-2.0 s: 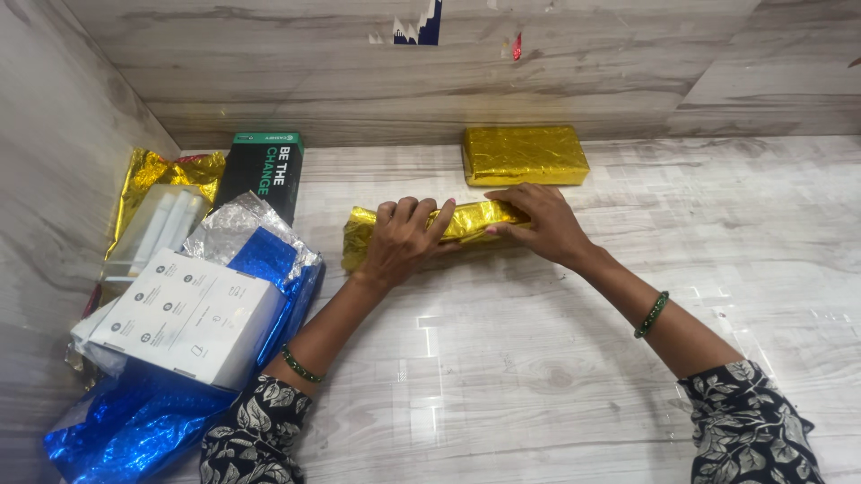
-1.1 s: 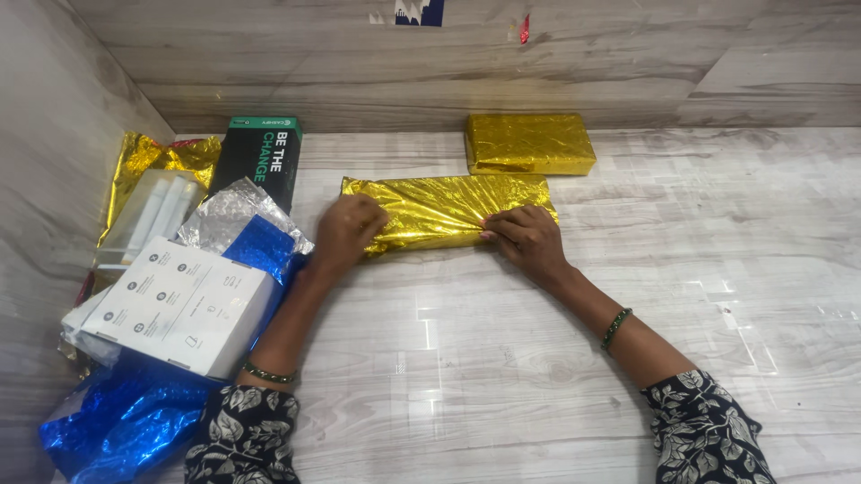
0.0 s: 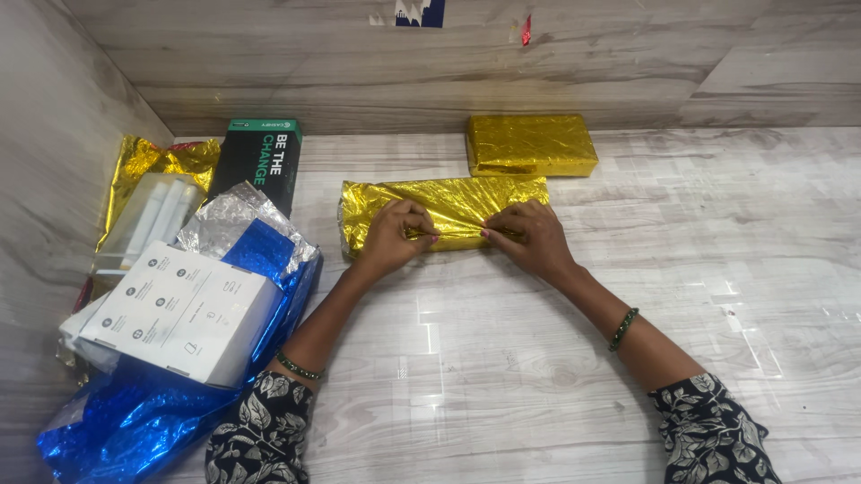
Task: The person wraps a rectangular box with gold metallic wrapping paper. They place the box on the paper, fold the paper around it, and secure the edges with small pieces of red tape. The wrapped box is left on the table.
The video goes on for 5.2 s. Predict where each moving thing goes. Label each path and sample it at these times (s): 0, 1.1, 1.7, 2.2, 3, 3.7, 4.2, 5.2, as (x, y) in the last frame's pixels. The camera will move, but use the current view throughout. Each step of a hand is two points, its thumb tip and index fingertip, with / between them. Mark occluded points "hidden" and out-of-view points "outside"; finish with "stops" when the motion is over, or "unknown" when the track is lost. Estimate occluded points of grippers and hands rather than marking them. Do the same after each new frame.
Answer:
left hand: (437, 243)/(431, 239) (441, 252)/(432, 239) (402, 265)/(405, 212) (353, 217)/(350, 208) (401, 234)/(393, 230) (406, 251)/(408, 238) (411, 231)/(405, 219) (412, 229)/(403, 217)
right hand: (486, 235)/(489, 227) (461, 237)/(465, 234) (463, 233)/(468, 231) (464, 231)/(467, 229) (467, 228)/(470, 225) (470, 227)/(473, 225) (469, 226)/(472, 222) (533, 28)/outside

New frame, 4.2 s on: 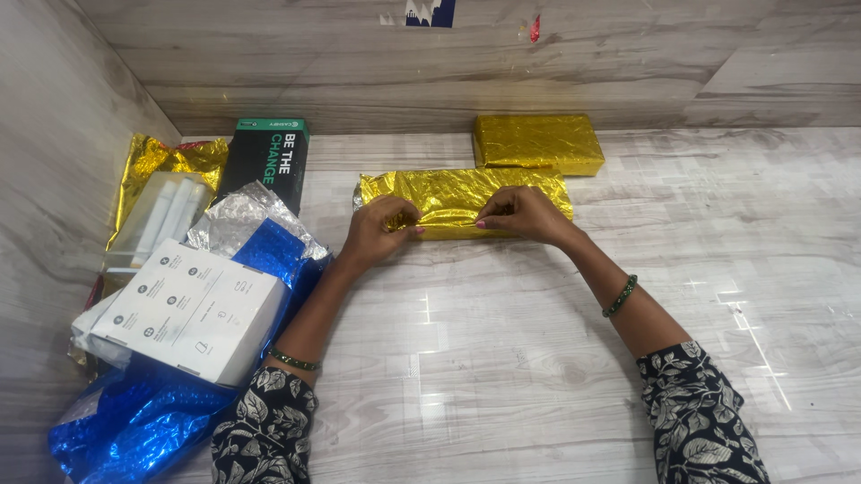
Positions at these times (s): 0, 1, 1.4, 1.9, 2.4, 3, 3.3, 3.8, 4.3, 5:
right hand: (481, 226)/(483, 222) (546, 29)/outside (532, 27)/(528, 1) (535, 19)/(532, 13) (483, 115)/(471, 99) (426, 241)/(410, 210) (421, 242)/(409, 203) (421, 235)/(408, 191) (423, 220)/(415, 192) (431, 219)/(424, 193)

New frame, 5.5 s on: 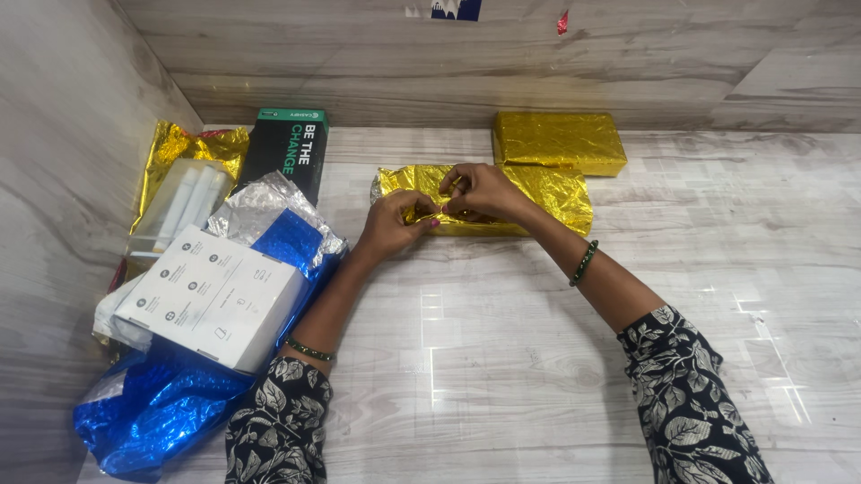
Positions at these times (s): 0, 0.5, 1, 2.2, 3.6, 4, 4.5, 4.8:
left hand: (439, 225)/(434, 213) (440, 226)/(443, 208) (447, 228)/(442, 208) (505, 236)/(501, 215) (511, 232)/(498, 222) (514, 231)/(499, 222) (520, 226)/(502, 217) (529, 239)/(504, 216)
right hand: (446, 211)/(446, 194) (447, 202)/(452, 186) (504, 197)/(508, 179) (586, 35)/(598, 25) (525, 242)/(524, 206) (521, 236)/(521, 203) (524, 236)/(523, 205) (524, 231)/(524, 198)

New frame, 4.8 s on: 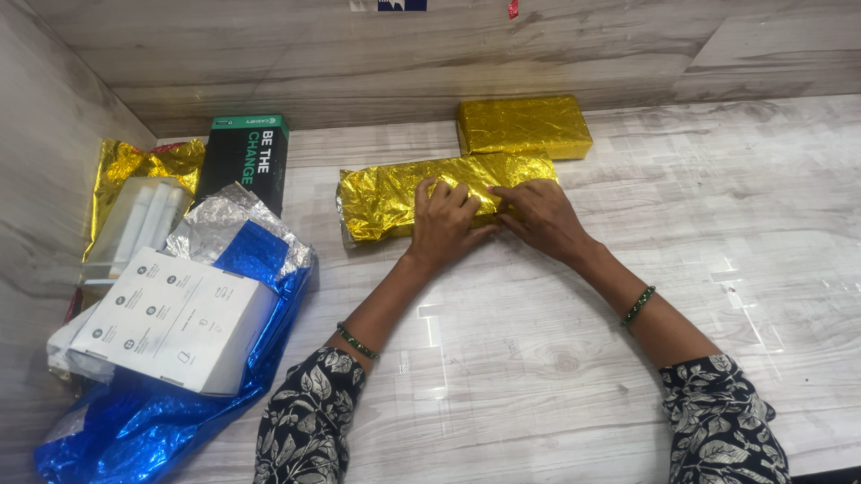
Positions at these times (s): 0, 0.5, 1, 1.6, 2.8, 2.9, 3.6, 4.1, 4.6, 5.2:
left hand: (501, 230)/(473, 209) (497, 224)/(478, 203) (493, 228)/(477, 203) (479, 220)/(473, 211) (405, 204)/(407, 185) (402, 207)/(403, 181) (440, 279)/(424, 215) (411, 272)/(415, 263) (417, 279)/(415, 266) (413, 252)/(392, 244)
right hand: (495, 221)/(491, 188) (498, 209)/(487, 172) (493, 178)/(489, 156) (499, 221)/(492, 179) (511, 221)/(488, 198) (521, 204)/(493, 190) (471, 292)/(461, 225) (465, 294)/(457, 254) (443, 276)/(428, 247) (431, 275)/(424, 252)

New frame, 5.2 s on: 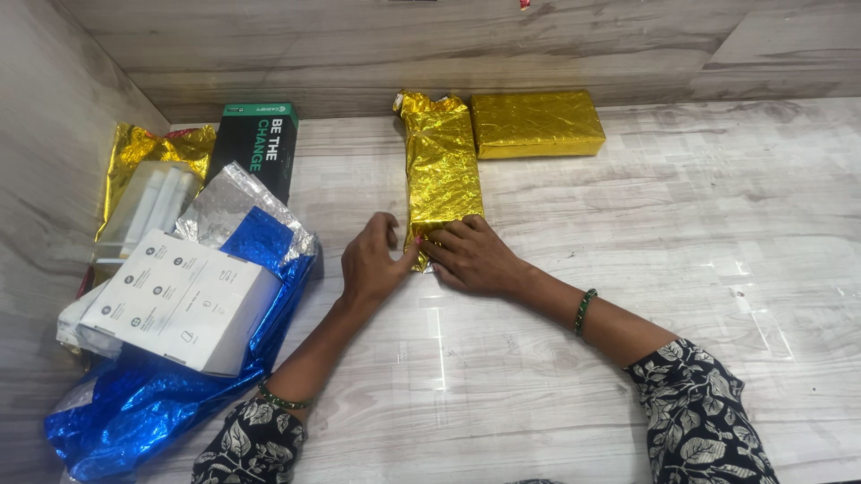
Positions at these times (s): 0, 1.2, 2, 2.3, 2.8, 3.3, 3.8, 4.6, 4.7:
left hand: (416, 242)/(395, 232) (416, 278)/(411, 226) (414, 267)/(411, 231) (413, 265)/(409, 247) (411, 264)/(408, 250) (414, 266)/(413, 244) (413, 251)/(400, 226) (422, 255)/(411, 243) (422, 254)/(411, 241)
right hand: (433, 266)/(427, 242) (430, 258)/(433, 245) (435, 265)/(440, 256) (435, 265)/(439, 257) (435, 268)/(439, 258) (427, 275)/(419, 243) (434, 277)/(425, 258) (438, 258)/(419, 237) (437, 261)/(419, 239)

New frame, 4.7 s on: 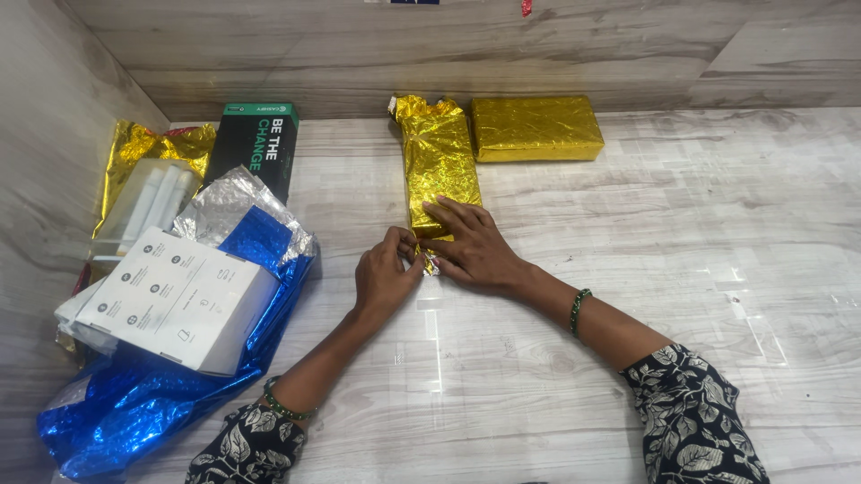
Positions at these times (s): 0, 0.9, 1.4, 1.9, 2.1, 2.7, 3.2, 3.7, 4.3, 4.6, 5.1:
left hand: (422, 256)/(411, 243) (408, 240)/(405, 229) (416, 239)/(407, 225) (427, 234)/(412, 215) (427, 234)/(413, 215) (429, 233)/(418, 213) (427, 239)/(420, 212) (435, 238)/(426, 213) (448, 236)/(456, 215) (453, 237)/(473, 222) (455, 244)/(478, 226)
right hand: (437, 263)/(419, 241) (438, 258)/(427, 244) (439, 251)/(430, 234) (433, 250)/(434, 242) (438, 254)/(447, 255) (433, 247)/(448, 237) (447, 242)/(451, 237) (453, 228)/(456, 206) (491, 220)/(507, 208) (499, 249)/(503, 225) (512, 252)/(517, 243)

